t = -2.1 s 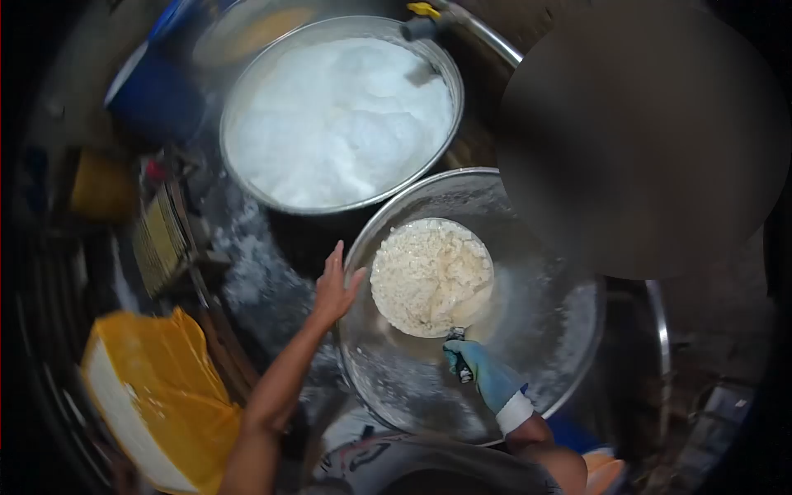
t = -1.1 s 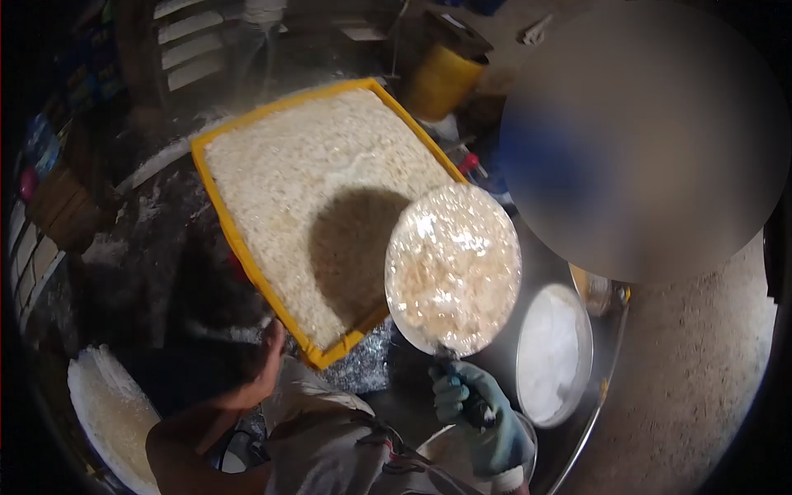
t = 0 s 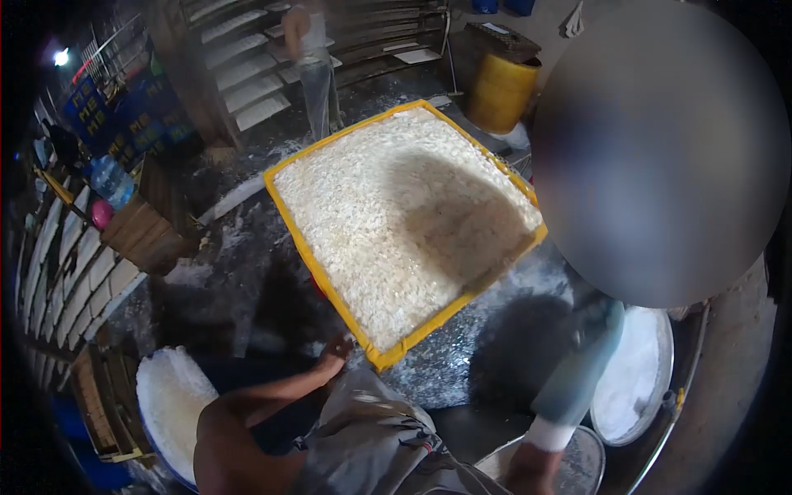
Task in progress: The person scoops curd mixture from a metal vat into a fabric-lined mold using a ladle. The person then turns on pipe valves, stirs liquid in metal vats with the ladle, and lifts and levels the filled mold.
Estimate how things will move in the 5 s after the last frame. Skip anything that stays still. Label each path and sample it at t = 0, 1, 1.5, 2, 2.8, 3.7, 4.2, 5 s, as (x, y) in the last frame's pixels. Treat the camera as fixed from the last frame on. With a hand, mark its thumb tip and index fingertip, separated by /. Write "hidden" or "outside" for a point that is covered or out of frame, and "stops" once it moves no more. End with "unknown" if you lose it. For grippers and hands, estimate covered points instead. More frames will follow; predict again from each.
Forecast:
large metal ladle with black handle: hidden (471, 474) (472, 428) (500, 403) (554, 457) (479, 225) (433, 189) (588, 144)
left hand: (352, 342)/(352, 344) (573, 384)/(585, 373) (577, 363)/(597, 353) (567, 375)/(584, 361) (436, 382)/(429, 367) (375, 349)/(369, 331) (372, 349)/(370, 324) (354, 339)/(353, 335)
right hand: (599, 298)/(590, 303) (453, 470)/(453, 471) (452, 435)/(452, 437) (479, 414)/(477, 417) (523, 489)/(520, 492) (504, 313)/(486, 315) (485, 237)/(451, 254) (604, 226)/(604, 228)

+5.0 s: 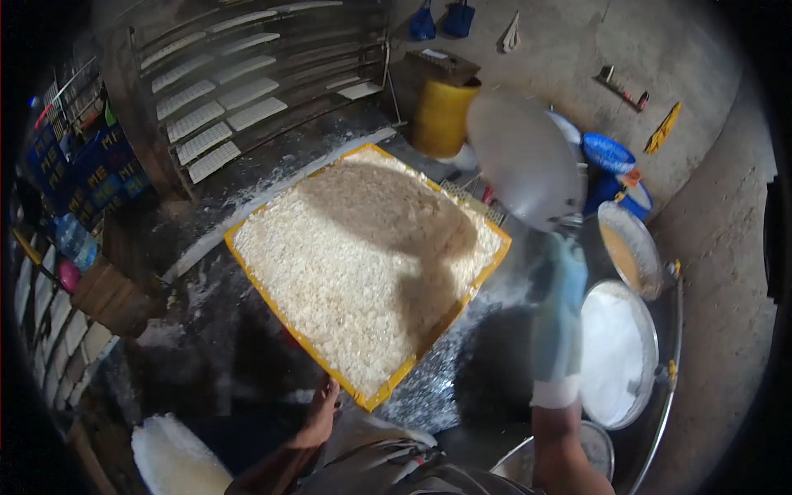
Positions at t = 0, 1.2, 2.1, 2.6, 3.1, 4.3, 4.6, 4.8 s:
large metal ladle with black handle: (525, 161) (577, 491) (476, 468) (539, 441) (560, 433) (540, 157) (599, 219) (612, 271)
left hand: (332, 382)/(331, 378) (377, 198)/(375, 192) (554, 386)/(575, 367) (547, 396)/(567, 373) (464, 425)/(467, 405) (466, 382)/(461, 374) (490, 306)/(485, 302) (536, 280)/(530, 278)
right hand: (553, 236)/(554, 237) (534, 491)/(532, 492) (461, 462)/(461, 462) (520, 463)/(515, 463) (529, 465)/(528, 469) (546, 228)/(545, 233) (592, 270)/(589, 272) (608, 308)/(605, 312)

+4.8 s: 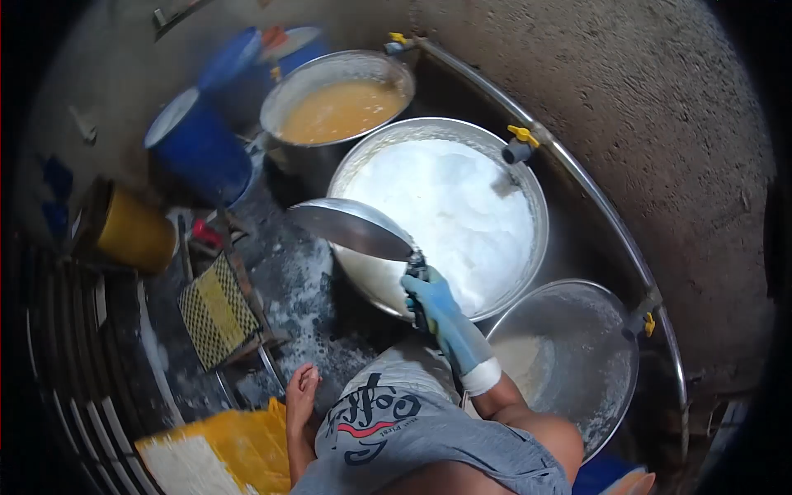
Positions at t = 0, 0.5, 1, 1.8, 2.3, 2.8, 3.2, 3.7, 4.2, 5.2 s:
large metal ladle with black handle: (354, 229) (468, 138) (403, 140) (354, 236) (408, 333) (462, 312) (468, 194) (472, 145) (461, 210) (345, 196)
yellow valve handle: (523, 136) (523, 136) (523, 136) (523, 136) (526, 117) (508, 112) (514, 109) (506, 115) stops
left hand: (313, 373)/(311, 365) (312, 268)/(310, 260) (266, 169)/(270, 165) (423, 86)/(428, 90) (525, 125)/(529, 115) (529, 113)/(519, 110) (522, 106)/(516, 110) (371, 97)/(369, 103) (308, 148)/(304, 154) (295, 161)/(294, 165)
right hand: (404, 280)/(410, 278) (467, 170)/(477, 174) (401, 158)/(414, 163) (314, 266)/(336, 274) (370, 354)/(384, 368) (415, 340)/(435, 354) (437, 237)/(460, 236) (473, 154)/(475, 150) (453, 228)/(462, 233) (334, 207)/(353, 223)

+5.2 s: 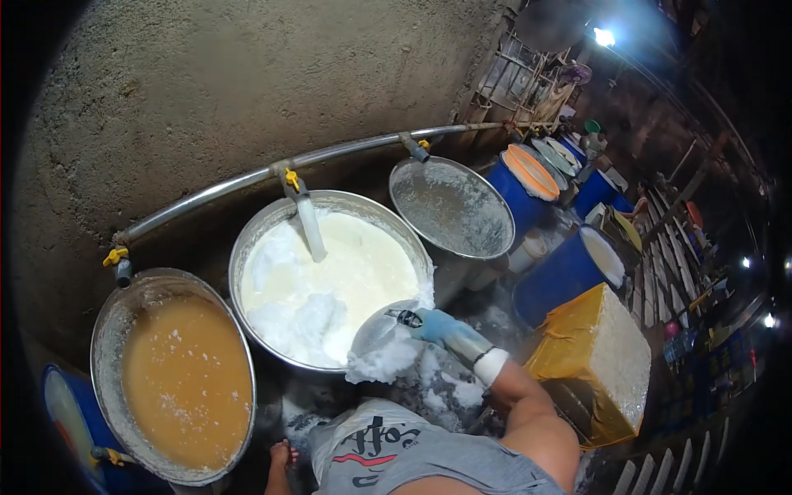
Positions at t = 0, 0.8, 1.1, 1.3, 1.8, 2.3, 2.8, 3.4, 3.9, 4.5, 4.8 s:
large metal ladle with black handle: (389, 332) (372, 231) (298, 276) (306, 299) (374, 268) (397, 318) (383, 349) (437, 300) (369, 273) (318, 251) (354, 227)
left hand: (290, 436)/(291, 440) (305, 446)/(309, 448) (314, 460)/(319, 463) (323, 469)/(329, 471) (306, 432)/(312, 434) (299, 464)/(304, 465) (292, 453)/(297, 454) (298, 453)/(303, 455) (300, 444)/(304, 445) (304, 468)/(313, 470) (291, 450)/(296, 453)
right hand: (410, 333)/(416, 319) (401, 248)/(408, 242) (311, 283)/(318, 270) (328, 304)/(333, 298) (404, 272)/(397, 263) (425, 322)/(434, 309) (419, 350)/(423, 343) (481, 302)/(486, 287) (393, 299)/(389, 303) (344, 280)/(339, 278) (345, 250)/(345, 252)

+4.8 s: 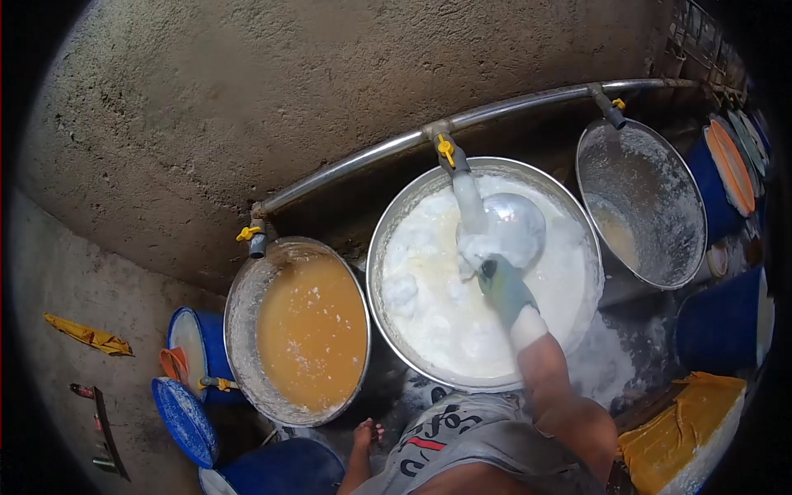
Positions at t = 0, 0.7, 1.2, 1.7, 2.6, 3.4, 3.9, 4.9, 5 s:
large metal ladle with black handle: (502, 233) (498, 224) (479, 219) (452, 258) (564, 289) (587, 324) (579, 317) (552, 246) (527, 234)
left hand: (372, 416)/(376, 419) (370, 416)/(373, 421) (368, 411)/(373, 415) (371, 421)/(377, 426) (427, 321)/(434, 321) (462, 193)/(468, 188) (461, 188)/(472, 182) (403, 315)/(404, 327) (397, 348)/(397, 359)
right hand: (485, 258)/(486, 261) (512, 275)/(518, 273) (496, 243)/(502, 220) (491, 282)/(498, 256) (570, 356)/(565, 359) (562, 391)/(556, 393) (558, 386)/(552, 388) (557, 290)/(553, 293) (536, 260)/(534, 263)

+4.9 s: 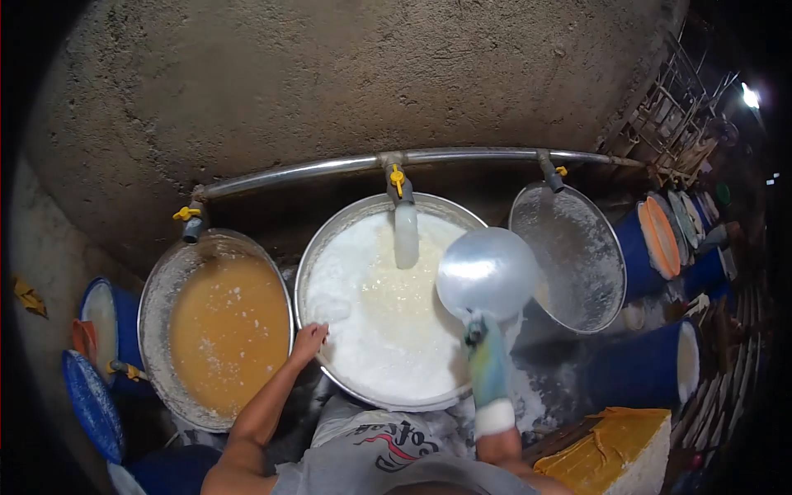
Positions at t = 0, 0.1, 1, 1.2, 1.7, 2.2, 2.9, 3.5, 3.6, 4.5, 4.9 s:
large metal ladle with black handle: (486, 275) (463, 262) (392, 208) (387, 208) (379, 207) (379, 208) (379, 207) (379, 212) (381, 212) (377, 203) (391, 225)
left hand: (327, 325)/(326, 337) (318, 358)/(316, 369) (282, 453)/(289, 454) (273, 436)/(281, 437) (267, 429)/(273, 432) (268, 430)/(273, 432) (270, 431)/(274, 433) (268, 431)/(274, 433) (266, 428)/(272, 429) (246, 426)/(253, 428) (253, 421)/(258, 426)
right hand: (487, 315)/(483, 317) (468, 286)/(466, 288) (408, 200)/(403, 199) (408, 205)/(403, 204) (405, 210)/(400, 209) (403, 210)/(400, 208) (399, 210)/(396, 208) (394, 209)/(392, 207) (389, 207)/(387, 205) (359, 204)/(353, 199) (403, 233)/(399, 233)

